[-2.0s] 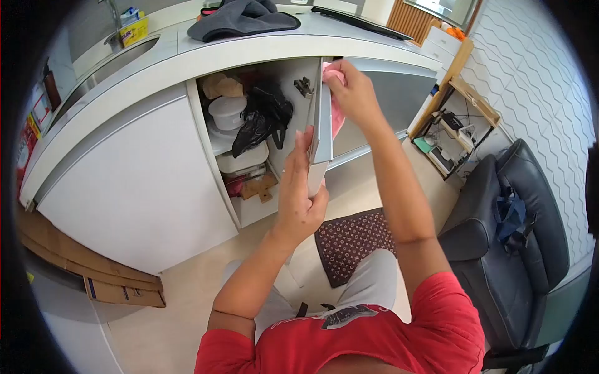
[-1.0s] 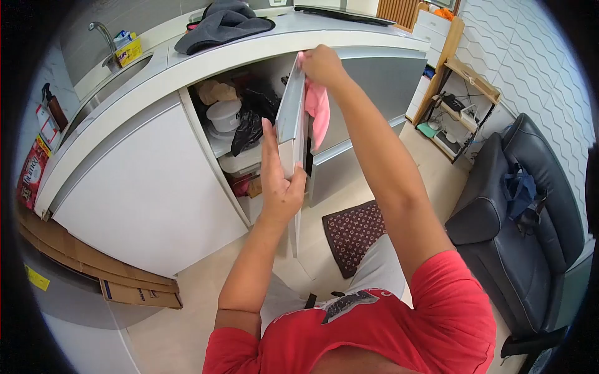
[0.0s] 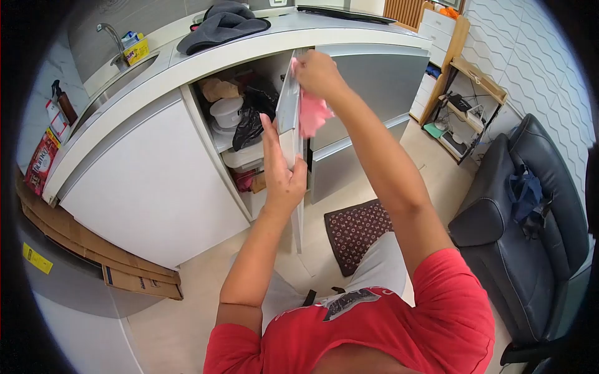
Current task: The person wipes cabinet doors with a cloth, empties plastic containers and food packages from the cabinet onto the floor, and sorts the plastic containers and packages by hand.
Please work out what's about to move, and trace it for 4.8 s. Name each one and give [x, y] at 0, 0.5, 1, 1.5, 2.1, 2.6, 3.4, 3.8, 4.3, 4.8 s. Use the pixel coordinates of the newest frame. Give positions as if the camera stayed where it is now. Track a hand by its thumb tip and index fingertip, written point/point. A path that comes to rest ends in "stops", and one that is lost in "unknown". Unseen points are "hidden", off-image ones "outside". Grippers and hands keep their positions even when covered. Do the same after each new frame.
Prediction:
pink cleaning cloth: [313, 108] [318, 126] [315, 132] [318, 158] [318, 159] [325, 169] [375, 168] [308, 125] [308, 86] [316, 94]
white cabinet door: [295, 148] [299, 149] [297, 151] [297, 150] [293, 151] [299, 157] [304, 147] [290, 145] [286, 140] [277, 138]
left hand: [299, 157]/[264, 116] [309, 156]/[273, 115] [306, 156]/[269, 117] [308, 153]/[266, 118] [307, 153]/[265, 118] [305, 158]/[269, 121] [316, 210]/[301, 177] [301, 138]/[256, 107] [285, 142]/[248, 109] [274, 143]/[239, 110]
right hand: [296, 65]/[298, 74] [300, 72]/[302, 77] [297, 82]/[298, 92] [297, 103]/[301, 107] [295, 98]/[299, 104] [307, 125]/[297, 131] [388, 139]/[379, 131] [309, 105]/[296, 89] [306, 64]/[296, 58] [305, 60]/[300, 58]

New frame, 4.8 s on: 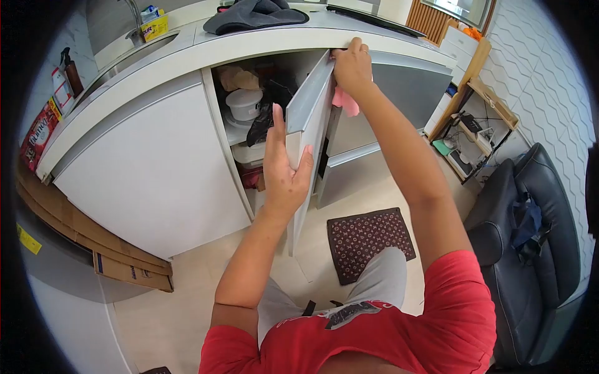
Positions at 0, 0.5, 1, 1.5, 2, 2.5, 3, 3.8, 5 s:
pink cleaning cloth: [344, 99] [338, 94] [338, 94] [336, 93] [340, 103] [340, 106] [340, 107] [357, 214] [295, 243]
white cabinet door: [309, 142] [307, 142] [305, 137] [305, 136] [316, 147] [321, 150] [327, 151] [338, 125] [343, 166]
left hand: [306, 147]/[274, 105] [307, 147]/[276, 104] [306, 147]/[276, 104] [304, 150]/[277, 107] [321, 151]/[292, 106] [328, 154]/[297, 110] [327, 155]/[297, 111] [337, 170]/[304, 119] [322, 130]/[299, 99]
right hand: [338, 62]/[333, 59] [339, 56]/[338, 51] [335, 57]/[335, 53] [331, 59]/[333, 58] [335, 68]/[334, 66] [338, 79]/[332, 82] [337, 78]/[333, 84] [344, 175]/[335, 179] [302, 219]/[300, 221]

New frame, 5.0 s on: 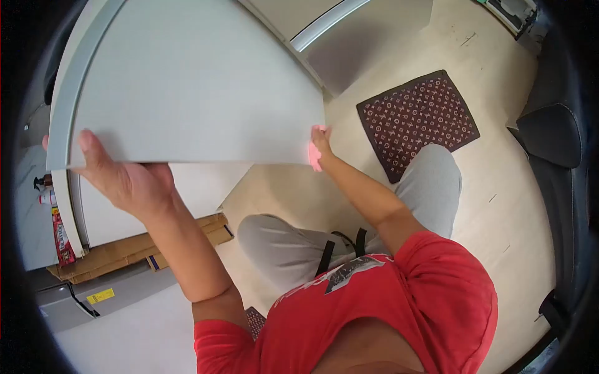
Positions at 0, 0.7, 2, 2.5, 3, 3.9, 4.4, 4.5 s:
pink cleaning cloth: [315, 151] [323, 125] [348, 81] [353, 67] [361, 49] [446, 142] [273, 118] [261, 144]
white cabinet door: [192, 98] [185, 109] [208, 123] [212, 119] [217, 114] outside outside outside
left hand: [80, 141]/[71, 115] [84, 143]/[84, 126] [105, 152]/[80, 156] unknown
right hand: [312, 122]/[316, 122] [319, 96]/[316, 99] [358, 59]/[354, 57] unknown

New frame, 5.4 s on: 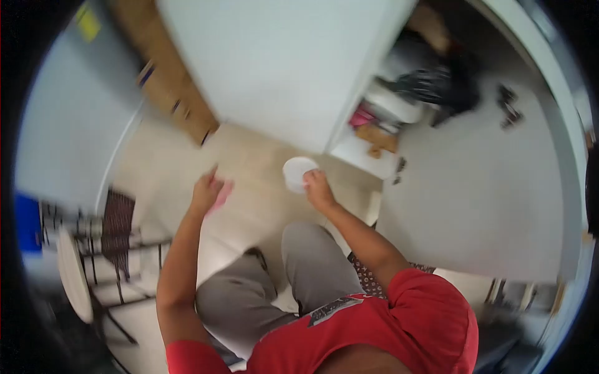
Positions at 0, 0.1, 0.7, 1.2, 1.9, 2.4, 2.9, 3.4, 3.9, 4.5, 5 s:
pink cleaning cloth: [222, 194] [221, 192] [234, 198] stops
small round plastic tub: [299, 175] [288, 179] [247, 196] [247, 196] [247, 196] [250, 196] [166, 246] [168, 251] [168, 251] hidden hidden
large black trash bag: hidden [166, 335] [183, 348] [184, 334] [189, 251] [187, 231] [206, 217] [199, 221] [200, 218] [190, 213] [190, 213]
white lidded plastic box: [393, 103] [393, 103] [393, 103] [393, 103] [393, 103] [393, 103] [393, 103] [393, 102] [383, 161] [327, 227] [362, 278]
left hand: [220, 184]/[216, 165] [216, 196]/[198, 174] [199, 347]/[188, 360] [184, 372]/[170, 360] [147, 315]/[139, 298] [156, 267]/[141, 257] [160, 270]/[143, 252] [156, 281]/[139, 266] [158, 267]/[140, 248] [240, 227]/[227, 199] [243, 219]/[231, 193]
right hand: [307, 184]/[306, 180] [297, 190]/[293, 184] [218, 242]/[222, 234] [186, 274]/[186, 271] [203, 147]/[202, 149] [255, 191]/[263, 185] [184, 242]/[188, 224] [400, 106]/[395, 113] [387, 200]/[388, 196] [358, 242]/[357, 239] [395, 285]/[392, 279]

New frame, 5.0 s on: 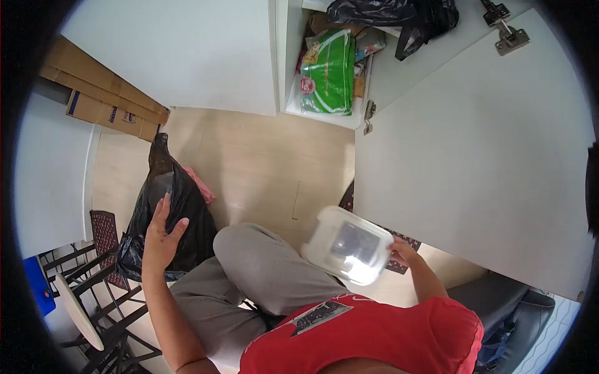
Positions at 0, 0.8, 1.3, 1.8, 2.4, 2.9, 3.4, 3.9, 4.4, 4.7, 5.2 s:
white lidded plastic box: [348, 246] [371, 276] stops
small black plastic bag: [398, 15] outside outside hidden hidden hidden hidden hidden hidden hidden hidden
brown paper bag: hidden outside outside outside outside [352, 12] [234, 191] [234, 202] stops
red fabric bag: hidden hidden outside outside outside outside outside outside [268, 123] [293, 151] [293, 151]
large round clear container: hidden outside outside outside outside outside outside outside outside [370, 34] [245, 143]
left hand: [184, 221]/[167, 195] [228, 173]/[211, 142] [220, 169]/[202, 140] [218, 160]/[203, 137] [216, 132]/[208, 112] [178, 107]/[180, 77] [221, 172]/[213, 148] [235, 92]/[227, 86] [228, 147]/[213, 123] [219, 116]/[220, 113] [206, 164]/[214, 150]
right hand: [387, 248]/[384, 240] outside [408, 9]/[437, 9] unknown

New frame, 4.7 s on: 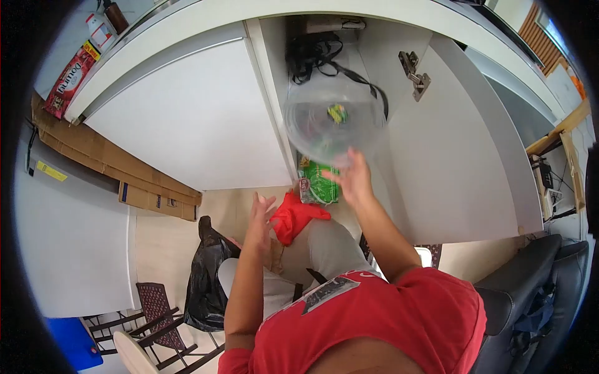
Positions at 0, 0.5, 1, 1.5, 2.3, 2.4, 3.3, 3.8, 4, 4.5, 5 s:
large round clear container: [335, 120] [277, 211] [259, 221] [253, 230] [249, 241] [251, 239] [248, 226] stops
bundle of black straps: [316, 56] [316, 56] [317, 50] [312, 68] [350, 274] [361, 273] hidden hidden hidden hidden hidden
stack of clear rectangular containers: hidden hidden hidden hidden [322, 89] [322, 89] [316, 74] [316, 80] [315, 77] [318, 75] [320, 81]
left hand: [261, 198]/[256, 194] [255, 230]/[256, 220] [242, 243]/[240, 235] [234, 253]/[231, 242] [241, 250]/[223, 255] [237, 250]/[225, 255] [318, 143]/[320, 148] [316, 95]/[320, 98] [320, 98]/[321, 99] [290, 103]/[308, 103] [309, 107]/[313, 104]
right hand: [351, 151]/[346, 146] [330, 111]/[354, 87] [299, 25]/[300, 11] [332, 64]/[327, 46] [378, 275]/[376, 258] [388, 284]/[388, 267] [334, 33]/[352, 46] [331, 30]/[337, 36] [330, 30]/[333, 35] [344, 70]/[346, 78] [339, 40]/[352, 46]

